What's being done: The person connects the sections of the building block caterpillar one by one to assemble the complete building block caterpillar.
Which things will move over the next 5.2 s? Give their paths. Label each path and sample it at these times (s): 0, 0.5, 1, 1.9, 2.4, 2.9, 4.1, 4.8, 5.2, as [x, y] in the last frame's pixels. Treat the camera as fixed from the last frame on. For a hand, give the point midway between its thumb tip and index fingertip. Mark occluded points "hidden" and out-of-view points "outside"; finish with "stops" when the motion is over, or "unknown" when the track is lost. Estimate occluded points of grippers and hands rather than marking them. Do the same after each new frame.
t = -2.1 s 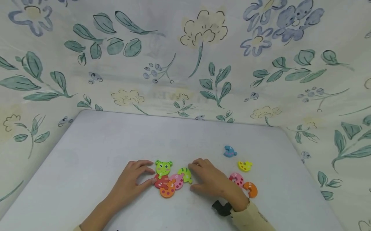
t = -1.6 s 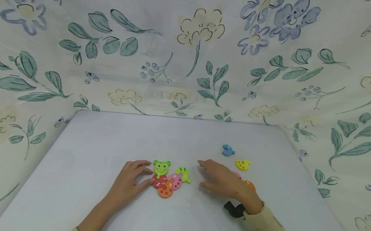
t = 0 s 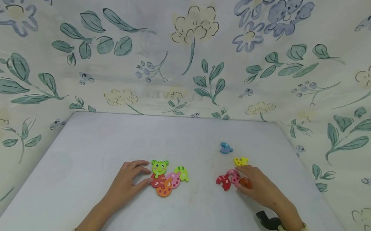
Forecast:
blue caterpillar block: [225, 148] [225, 148] [225, 148] [226, 149] [225, 148] [223, 149] [196, 175] [189, 179] [188, 180]
right hand: [232, 180] [236, 176] [234, 164] [222, 151] [221, 149] [218, 150] [191, 175] [185, 181] [184, 183]

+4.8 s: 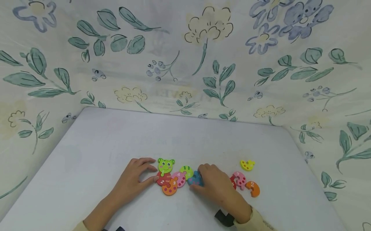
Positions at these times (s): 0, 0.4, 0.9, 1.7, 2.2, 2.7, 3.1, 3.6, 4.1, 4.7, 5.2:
yellow dotted caterpillar block: [248, 165] [248, 165] [248, 165] [248, 165] [248, 165] [248, 164] [247, 164] [249, 164] [238, 164] [211, 181] [203, 186]
right hand: [191, 181] [190, 183] [191, 183] [212, 177] [233, 167] [244, 167] [244, 166] [245, 166] [234, 166] [205, 180] [197, 188]

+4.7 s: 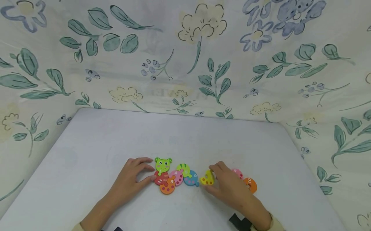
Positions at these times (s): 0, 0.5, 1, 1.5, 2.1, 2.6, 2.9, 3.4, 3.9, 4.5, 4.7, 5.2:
yellow dotted caterpillar block: [208, 179] [200, 185] [198, 182] [197, 178] stops
red striped caterpillar block: [228, 181] [228, 181] [228, 181] [228, 181] [228, 181] [228, 182] [228, 182] [222, 176] [210, 169] [203, 169] stops
right hand: [202, 179] [194, 186] [192, 184] [196, 179] [217, 180] [224, 184] [224, 185] [219, 178] [206, 172] [198, 173] [198, 173] [204, 172]

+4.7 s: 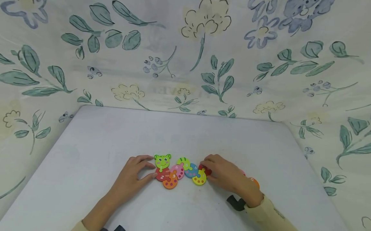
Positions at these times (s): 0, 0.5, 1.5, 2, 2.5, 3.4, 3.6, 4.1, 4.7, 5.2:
pink dotted caterpillar block: hidden hidden [241, 176] [240, 175] [238, 173] [219, 161] [216, 162] [211, 161] stops
right hand: [200, 172] [206, 171] [233, 179] [234, 176] [232, 174] [213, 163] [210, 163] [207, 164] [206, 165] [222, 167]

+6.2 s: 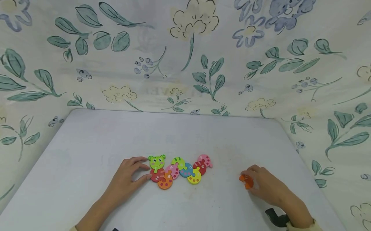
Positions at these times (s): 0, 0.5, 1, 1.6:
orange caterpillar tail block: [247, 181] [246, 181] [232, 169] [214, 165]
right hand: [241, 184] [240, 183] [227, 171] [209, 168]

